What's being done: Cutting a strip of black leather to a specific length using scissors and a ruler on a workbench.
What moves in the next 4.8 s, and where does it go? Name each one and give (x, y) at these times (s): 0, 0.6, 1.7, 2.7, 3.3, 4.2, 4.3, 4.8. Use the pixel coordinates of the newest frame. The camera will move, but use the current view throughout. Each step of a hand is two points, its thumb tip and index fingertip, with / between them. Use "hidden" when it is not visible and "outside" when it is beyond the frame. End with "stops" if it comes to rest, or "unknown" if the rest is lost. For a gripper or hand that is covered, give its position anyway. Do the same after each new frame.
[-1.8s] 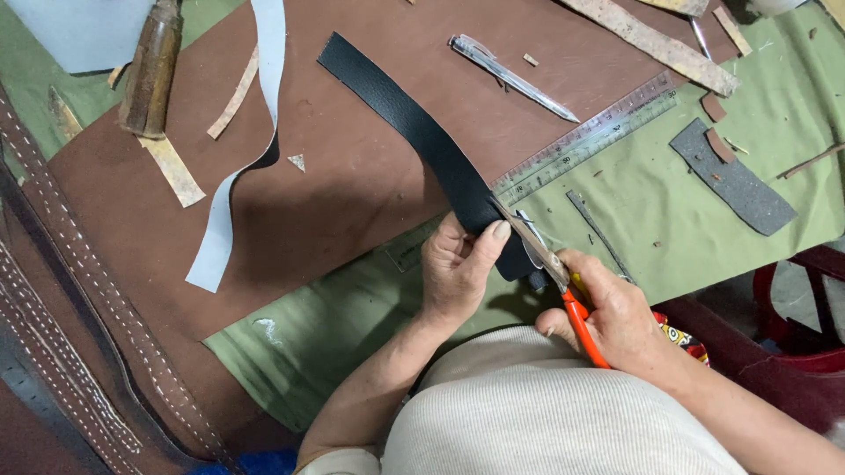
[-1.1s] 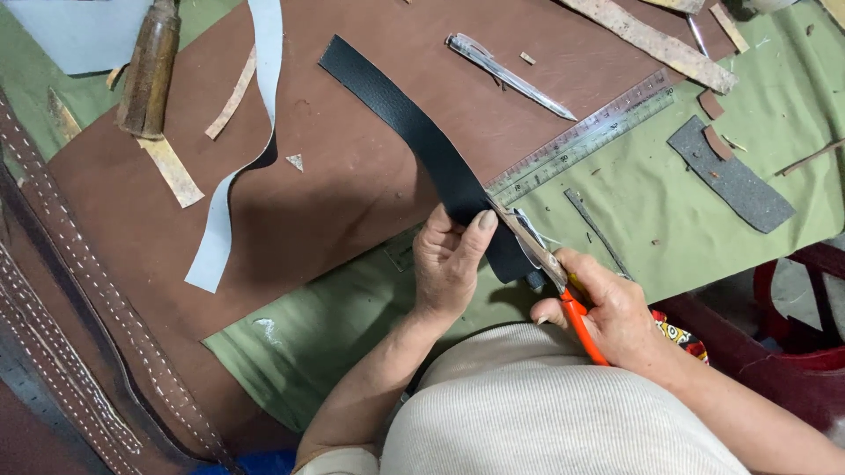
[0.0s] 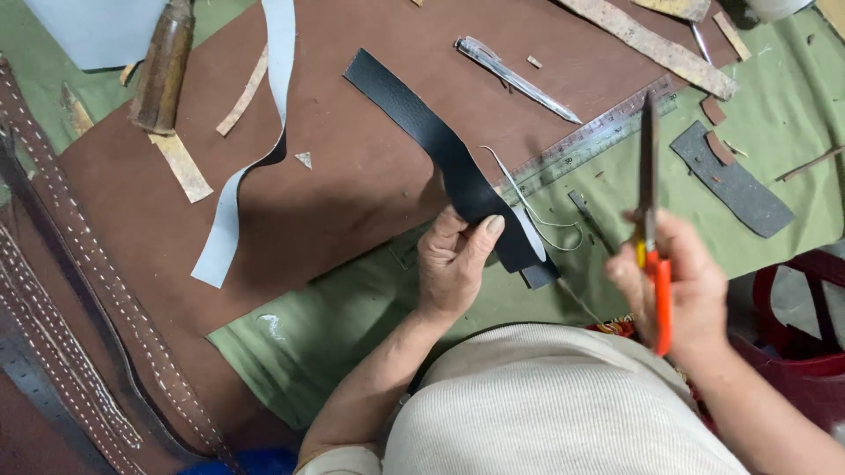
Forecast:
black leather strip: (456, 165) (452, 175) (455, 217) (390, 219) (251, 224) (369, 231) (375, 253) (308, 268)
scissors with orange and yellow handles: (648, 235) (579, 209) (543, 254) (522, 254) (701, 119) (687, 117) stops
left hand: (496, 224)/(497, 201) (509, 235)/(504, 232) (414, 174)/(410, 135) (265, 103)/(279, 84) (35, 259)/(11, 224) (187, 288)/(183, 299) (193, 303)/(185, 312) (132, 325)/(119, 329)
right hand: (613, 268)/(631, 220) (554, 258)/(566, 184) (532, 292)/(533, 238) (520, 289)/(510, 239) (699, 164)/(707, 104) (614, 149)/(618, 152) (611, 163)/(613, 163) (544, 193)/(543, 202)

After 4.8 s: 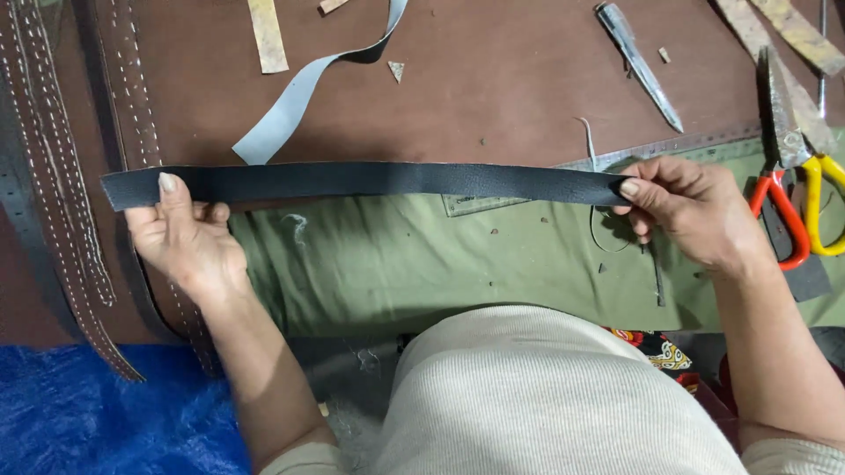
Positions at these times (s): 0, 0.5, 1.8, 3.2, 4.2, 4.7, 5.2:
black leather strip: (370, 178) (361, 179) (362, 175) (513, 221) (559, 80) (532, 108) (517, 111)
left hand: (169, 173)/(154, 172) (174, 175)/(158, 169) (186, 167)/(173, 162) (517, 229)/(518, 195) outside (558, 186)/(551, 183) (560, 201)/(533, 211)
right hand: (620, 186)/(615, 195) (616, 229)/(645, 191) outside (701, 187)/(693, 175) (636, 238)/(636, 230) (613, 279)/(612, 273) (774, 252)/(811, 227)

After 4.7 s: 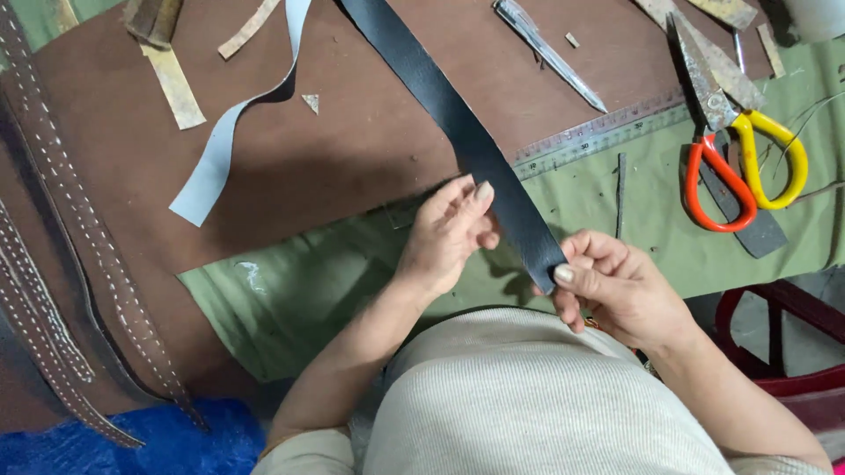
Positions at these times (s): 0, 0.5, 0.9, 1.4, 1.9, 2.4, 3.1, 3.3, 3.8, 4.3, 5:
scissors with orange and yellow handles: (722, 125) (720, 120) (726, 130) (659, 235) (624, 268) (593, 282) (585, 280) (584, 279) (578, 280) (572, 279) (587, 274)
left hand: (491, 189)/(490, 185) (496, 204)/(472, 219) (510, 220)/(497, 207) (513, 219)/(494, 222) (522, 226)/(509, 235) (523, 223)/(507, 244) (522, 229)/(507, 246) (523, 228)/(518, 238) (522, 226)/(518, 220) (508, 215)/(509, 219) (516, 220)/(510, 218)
right hand: (560, 276)/(558, 269) (722, 214)/(751, 185) (740, 217)/(753, 166) (658, 320)/(648, 260) (610, 316)/(623, 250) (585, 338)/(591, 259) (571, 338)/(583, 261) (571, 332)/(582, 262) (566, 328)/(573, 265) (555, 324)/(563, 265) (571, 313)/(573, 261)

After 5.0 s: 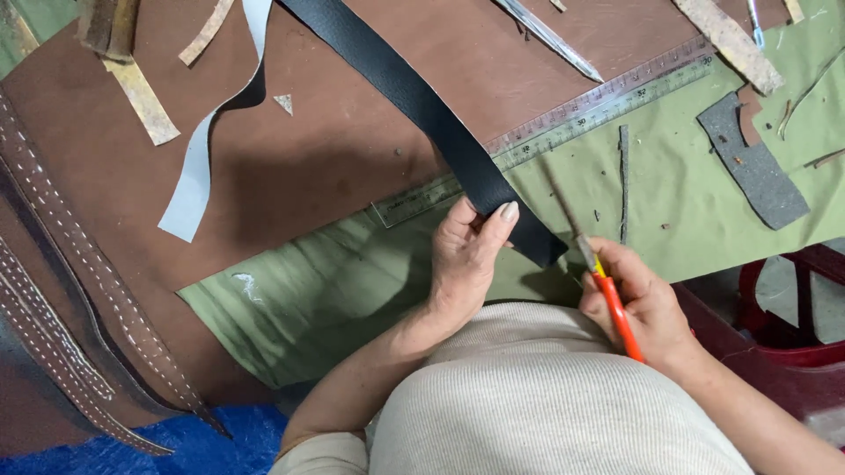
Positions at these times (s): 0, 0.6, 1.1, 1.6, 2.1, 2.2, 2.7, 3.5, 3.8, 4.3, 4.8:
black leather strip: (416, 99) (411, 102) (437, 124) (443, 132) (435, 128) (430, 128) (426, 126) (424, 117) (423, 112) stops
scissors with orange and yellow handles: (593, 261) (593, 263) (606, 256) (571, 236) (569, 256) (558, 260) (560, 263) (560, 263) (557, 262) stops
left hand: (513, 209)/(508, 206) (507, 217)/(501, 197) (521, 226)/(502, 198) (514, 222)/(506, 210) (487, 198)/(484, 199) (484, 192)/(480, 195) (502, 209)/(486, 199) (496, 214)/(477, 188) (495, 215)/(473, 191) (494, 206)/(474, 190) (492, 207)/(474, 193)
right hand: (580, 301)/(579, 246) (595, 307)/(570, 247) (617, 296)/(592, 235) (554, 283)/(549, 229) (550, 301)/(548, 242) (546, 317)/(543, 250) (539, 327)/(551, 241) (536, 332)/(550, 243) (537, 324)/(546, 246) (533, 316)/(543, 242) (527, 315)/(541, 244)

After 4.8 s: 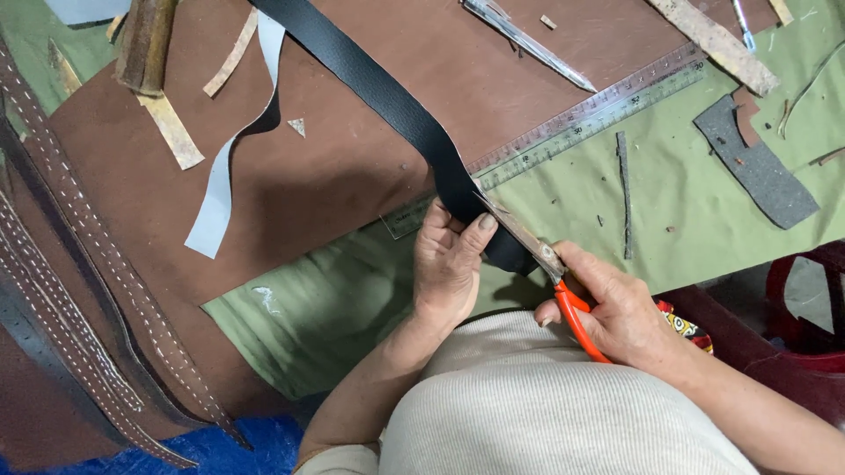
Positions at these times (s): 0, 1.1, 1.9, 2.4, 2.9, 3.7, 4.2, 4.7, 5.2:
left hand: (491, 215)/(473, 202) (489, 212)/(485, 207) (487, 215)/(485, 212) (484, 208)/(483, 204) (487, 212)/(485, 208) (481, 205)/(479, 191) (481, 205)/(481, 195) (489, 214)/(485, 209) (477, 201)/(474, 189)

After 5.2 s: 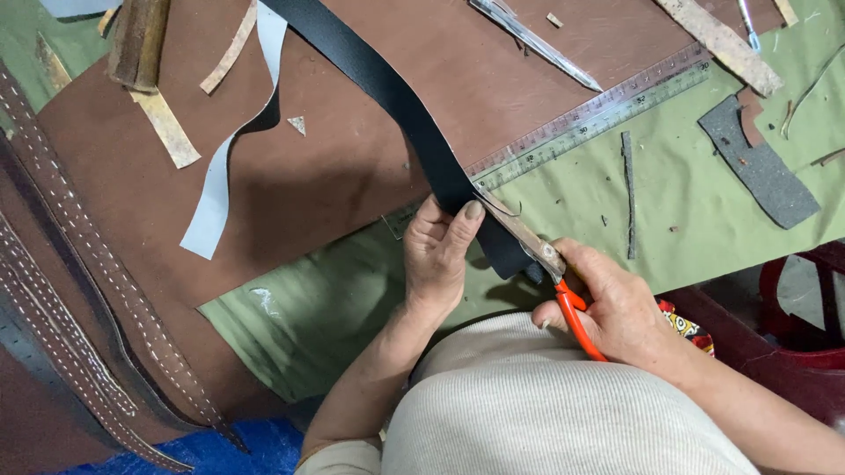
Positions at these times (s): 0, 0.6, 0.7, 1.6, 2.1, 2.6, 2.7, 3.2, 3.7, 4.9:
scissors with orange and yellow handles: (554, 267) (553, 266) (553, 266) (555, 266) (552, 265) (550, 264) (551, 264) (550, 263) (549, 265) (638, 251)
left hand: (482, 200)/(479, 188) (487, 204)/(485, 193) (487, 203)/(485, 194) (484, 201)/(482, 198) (486, 208)/(485, 201) (492, 212)/(490, 208) (493, 212)/(490, 210) (483, 201)/(482, 199) (483, 202)/(481, 202) (475, 213)/(480, 211)
right hand: (526, 318)/(544, 244) (524, 312)/(540, 248) (524, 311)/(540, 249) (528, 310)/(546, 247) (523, 308)/(543, 244) (522, 311)/(544, 240) (522, 307)/(542, 244) (523, 312)/(543, 241) (521, 314)/(541, 244) (596, 272)/(622, 211)

